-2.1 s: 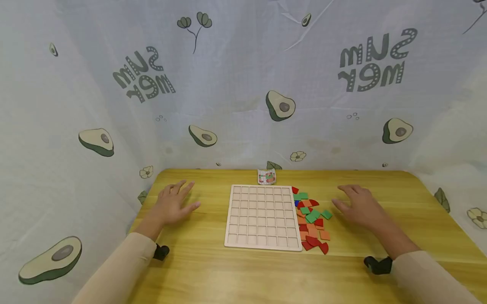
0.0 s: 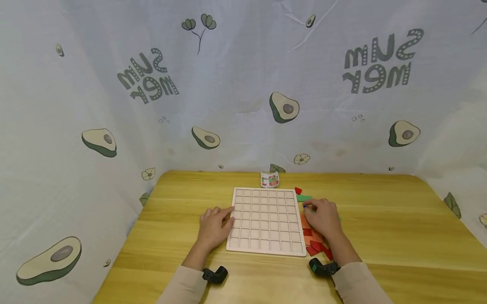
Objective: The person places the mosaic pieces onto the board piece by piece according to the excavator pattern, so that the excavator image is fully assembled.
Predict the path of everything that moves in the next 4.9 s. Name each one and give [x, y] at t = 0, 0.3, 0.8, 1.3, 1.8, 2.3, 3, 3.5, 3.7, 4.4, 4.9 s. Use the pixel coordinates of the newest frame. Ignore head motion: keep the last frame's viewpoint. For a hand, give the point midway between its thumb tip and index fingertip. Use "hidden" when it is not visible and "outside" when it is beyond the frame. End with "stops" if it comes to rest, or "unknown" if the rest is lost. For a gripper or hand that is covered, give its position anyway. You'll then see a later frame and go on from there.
small blue mosaic piece: hidden [303, 208] [304, 207] [307, 207] [309, 207] [292, 208] stops
right hand: [316, 208] [313, 210] [313, 209] [316, 210] [317, 209] [300, 211] [302, 211] [315, 216] [317, 219] [307, 219] [304, 219]

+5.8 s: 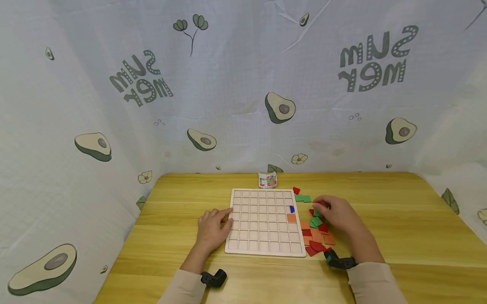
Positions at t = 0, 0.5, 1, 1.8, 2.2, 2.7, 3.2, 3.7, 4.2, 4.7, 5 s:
red quarter-circle mosaic piece: [312, 212] [312, 212] [312, 212] [312, 212] [313, 210] [309, 211] [296, 216] [293, 226] stops
right hand: [322, 208] [331, 214] [332, 216] [323, 215] [322, 216] [320, 216] [307, 219] [303, 228] [304, 231] [324, 209] [336, 203]

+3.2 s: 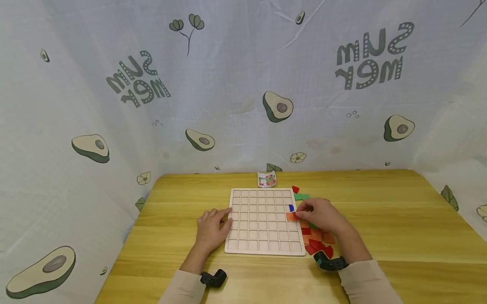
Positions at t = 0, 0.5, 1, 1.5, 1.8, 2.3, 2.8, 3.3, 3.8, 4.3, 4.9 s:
red quarter-circle mosaic piece: [295, 215] [292, 225] stops
red quarter-circle mosaic piece: [323, 201] [323, 201] [323, 201] [323, 201] [323, 201] [325, 203] [328, 206] [331, 208] stops
right hand: [307, 217] [302, 227] [304, 229] [323, 207] [335, 202] [336, 206] [337, 209] [342, 209] [338, 210] [338, 214] [337, 215]

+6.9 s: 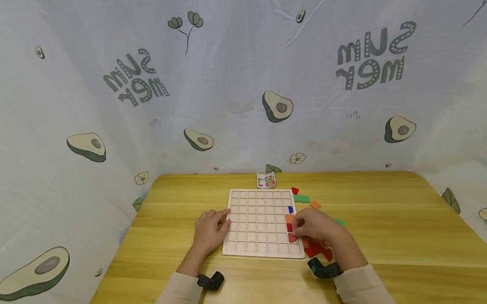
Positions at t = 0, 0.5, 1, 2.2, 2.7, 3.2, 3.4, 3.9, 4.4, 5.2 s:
orange square mosaic piece: hidden hidden hidden [299, 225] [282, 238] stops
right hand: [303, 237] [304, 235] [307, 233] [310, 230] [293, 242] [295, 238] [308, 223] [330, 206] [328, 210] [319, 210]

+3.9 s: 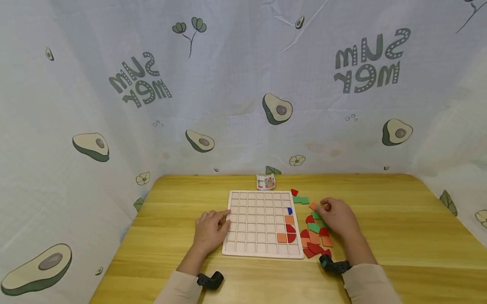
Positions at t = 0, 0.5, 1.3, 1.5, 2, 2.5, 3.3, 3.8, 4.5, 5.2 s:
orange square mosaic piece: [314, 206] [313, 206] [306, 206] [299, 208] [291, 217] [283, 226] stops
right hand: [328, 207] [326, 211] [318, 210] [311, 213] [303, 221] [295, 230] [295, 231] [299, 231] [319, 221] [327, 230]

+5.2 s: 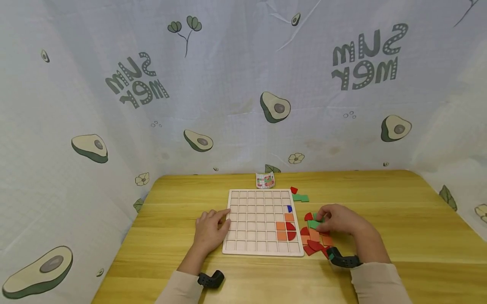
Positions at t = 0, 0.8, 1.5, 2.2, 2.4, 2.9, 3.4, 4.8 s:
green square mosaic piece: [314, 224] [309, 217] [282, 218] stops
green square mosaic piece: [316, 217] hidden hidden hidden hidden hidden [318, 217] [289, 213]
right hand: [327, 227] [320, 222] [292, 221] [291, 220] [293, 220] [316, 212] [330, 218] [300, 218]

